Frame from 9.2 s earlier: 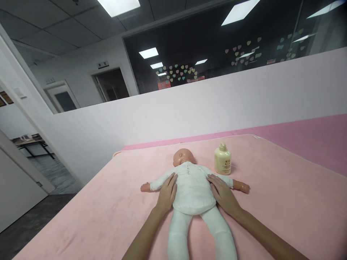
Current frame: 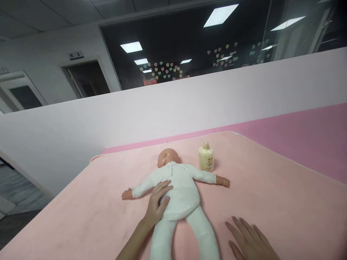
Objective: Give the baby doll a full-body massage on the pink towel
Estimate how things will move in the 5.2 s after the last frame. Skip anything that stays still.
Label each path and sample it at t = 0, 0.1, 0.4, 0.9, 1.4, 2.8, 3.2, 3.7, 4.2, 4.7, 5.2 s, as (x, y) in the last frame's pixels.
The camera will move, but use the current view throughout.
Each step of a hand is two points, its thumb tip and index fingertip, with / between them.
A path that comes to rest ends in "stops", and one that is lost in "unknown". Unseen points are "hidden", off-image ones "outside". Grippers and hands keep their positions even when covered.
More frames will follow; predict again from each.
right hand: (232, 238)/(226, 225) (231, 231)/(225, 222) (191, 189)/(187, 183) (187, 187)/(182, 186) stops

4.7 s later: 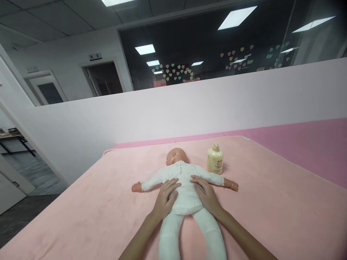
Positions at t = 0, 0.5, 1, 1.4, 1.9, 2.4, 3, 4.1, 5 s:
right hand: (195, 184)/(190, 183) (195, 185)/(190, 183) (196, 186)/(191, 183) (208, 205)/(203, 194) (211, 203)/(205, 194) (191, 177)/(188, 174) (196, 202)/(187, 205) (189, 185)/(185, 187) (188, 177)/(185, 179)

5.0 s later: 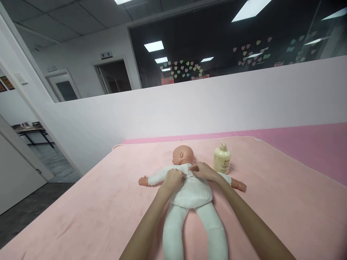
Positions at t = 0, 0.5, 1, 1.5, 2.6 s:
left hand: (183, 178)/(185, 185) (181, 170)/(184, 168) (183, 169)/(183, 170) (176, 181)/(180, 175) (173, 183)/(178, 177)
right hand: (193, 174)/(190, 176) (191, 173)/(187, 174) (191, 168)/(190, 167) (180, 156)/(192, 151) (181, 155)/(191, 155)

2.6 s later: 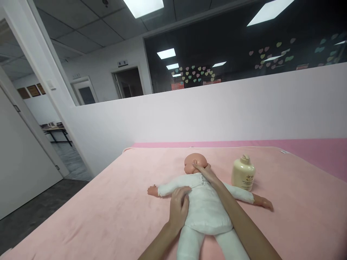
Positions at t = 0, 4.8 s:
baby doll with white cloth body: (204, 204) (212, 197)

